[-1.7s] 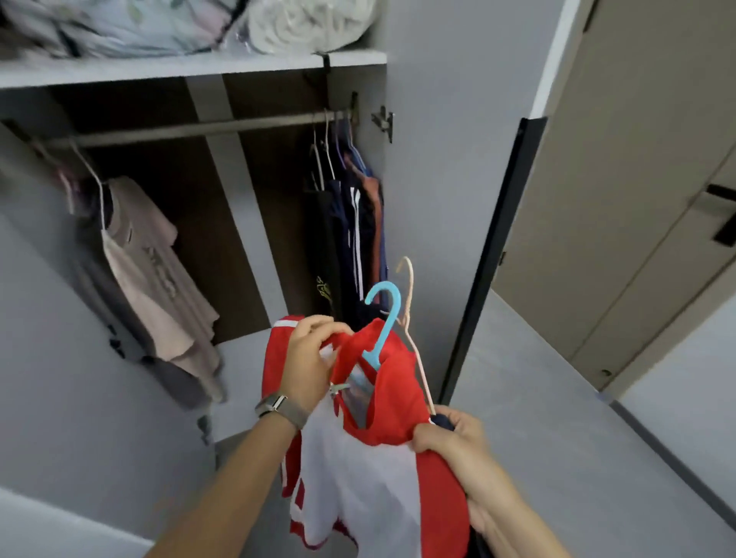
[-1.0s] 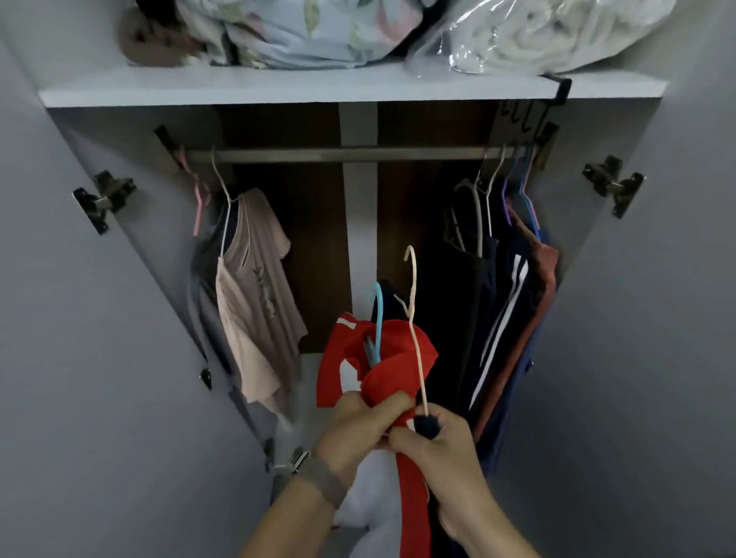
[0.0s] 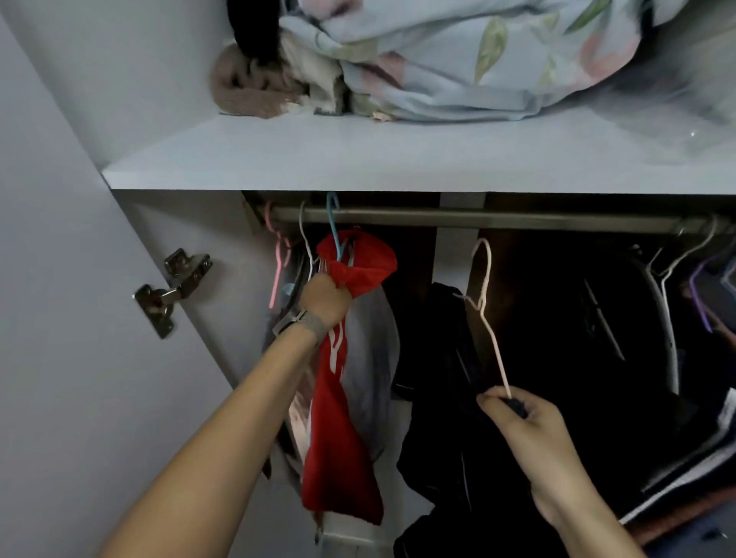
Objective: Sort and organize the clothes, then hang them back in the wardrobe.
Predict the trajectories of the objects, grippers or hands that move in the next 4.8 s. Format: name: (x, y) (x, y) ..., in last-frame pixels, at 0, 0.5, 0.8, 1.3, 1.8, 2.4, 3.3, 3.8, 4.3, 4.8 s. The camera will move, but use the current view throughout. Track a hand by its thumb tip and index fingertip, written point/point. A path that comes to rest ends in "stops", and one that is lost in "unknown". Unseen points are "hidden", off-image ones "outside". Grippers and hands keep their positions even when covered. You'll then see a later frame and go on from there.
red and white zip jacket on blue hanger: (345, 385) (325, 359) (322, 378) (335, 306) (335, 306) (335, 306) hidden hidden hidden hidden
dark navy garment on peach hanger: (449, 431) (409, 418) (376, 391) (367, 413) (374, 398) (374, 398) hidden hidden hidden hidden
left hand: (343, 281)/(345, 297) (330, 278)/(326, 286) (327, 340)/(329, 325) (296, 375)/(314, 356) (372, 347)/(390, 330) (549, 378)/(572, 381) unknown
right hand: (476, 396)/(471, 401) (425, 386)/(432, 409) (398, 313)/(390, 341) (354, 312)/(347, 321) (390, 342)/(387, 334) (670, 476)/(666, 467) unknown

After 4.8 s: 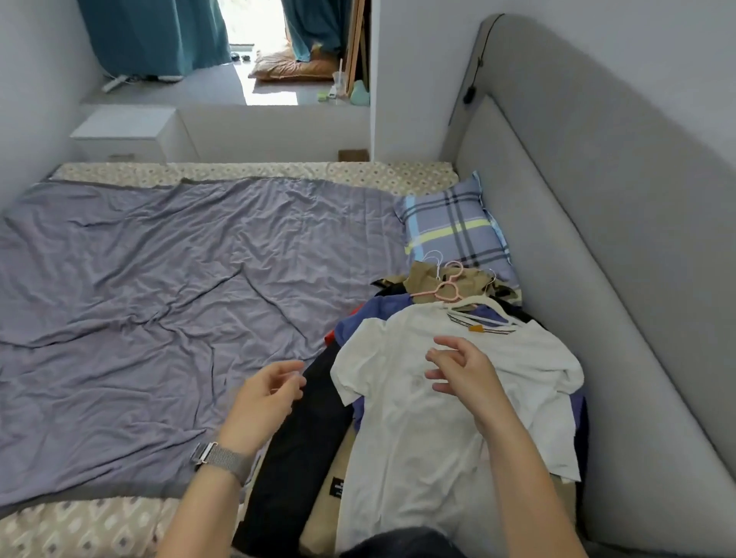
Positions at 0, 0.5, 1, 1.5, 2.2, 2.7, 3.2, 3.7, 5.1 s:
white T-shirt on white hanger: (449, 420) (449, 420) (457, 404) (464, 409) (469, 422) (470, 437) (460, 437) (458, 451) (461, 452)
blue-purple top on pink hanger: (374, 313) (374, 313) (374, 313) (374, 313) (374, 313) (374, 313) (415, 363) (413, 373) (423, 394)
left hand: (299, 376)/(307, 363) (410, 328)/(416, 316) (413, 336)/(414, 325) (436, 335)/(438, 324) (450, 335)/(429, 317) (435, 340)/(427, 363) (411, 347)/(409, 367) (408, 361)/(404, 379) (415, 357)/(382, 363)
right hand: (432, 351)/(433, 338) (506, 343)/(504, 336) (517, 345)/(523, 334) (513, 336)/(515, 333) (519, 352)/(522, 358) (499, 322)/(493, 313) (475, 370)/(472, 364) (455, 386)/(463, 387) (496, 384)/(534, 391)

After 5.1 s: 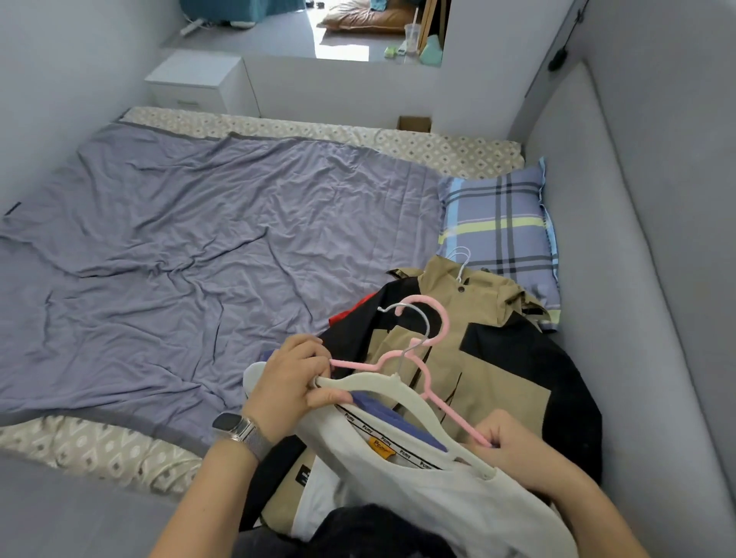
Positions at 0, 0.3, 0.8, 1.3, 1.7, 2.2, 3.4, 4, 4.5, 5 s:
white T-shirt on white hanger: (414, 495) (325, 522) outside outside outside hidden hidden hidden hidden hidden
blue-purple top on pink hanger: (391, 416) (271, 448) (20, 528) outside outside hidden hidden hidden hidden hidden
left hand: (354, 392)/(321, 386) (212, 422)/(172, 426) outside outside outside unknown
right hand: (444, 452)/(494, 473) (328, 445)/(378, 463) (141, 487)/(127, 445) (0, 521)/outside outside unknown

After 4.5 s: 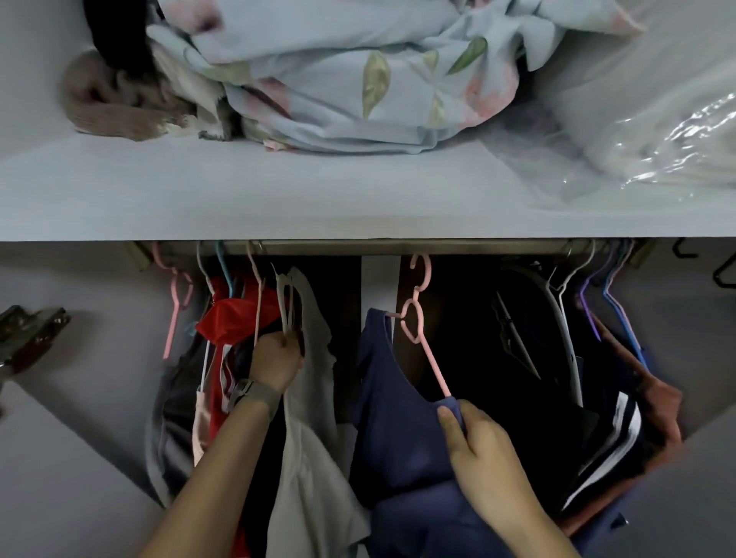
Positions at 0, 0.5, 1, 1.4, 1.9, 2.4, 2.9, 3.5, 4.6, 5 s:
white T-shirt on white hanger: (311, 449) (288, 472) (287, 504) stops
blue-purple top on pink hanger: (408, 460) (376, 473) (320, 459) (324, 444) stops
left hand: (292, 333)/(299, 358) (275, 380)/(283, 374) (216, 478)/(232, 454) (278, 457)/(293, 438) outside/(525, 546) unknown
right hand: (442, 407)/(425, 416) (344, 358)/(339, 360) (295, 379)/(295, 387) (392, 439)/(383, 431) outside unknown

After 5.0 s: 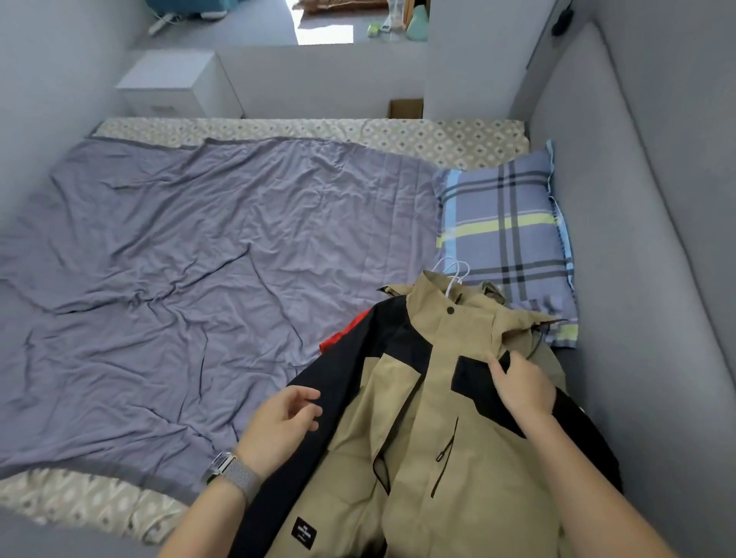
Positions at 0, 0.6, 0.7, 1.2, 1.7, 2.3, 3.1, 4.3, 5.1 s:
khaki and black jacket on hanger: (420, 437) (408, 494) (405, 506) outside outside hidden hidden hidden hidden
left hand: (312, 407)/(323, 396) (333, 398)/(333, 355) (335, 404)/(335, 403) outside unknown
right hand: (489, 352)/(507, 374) (488, 498)/(546, 524) (488, 512)/(558, 544) outside/(395, 540) unknown

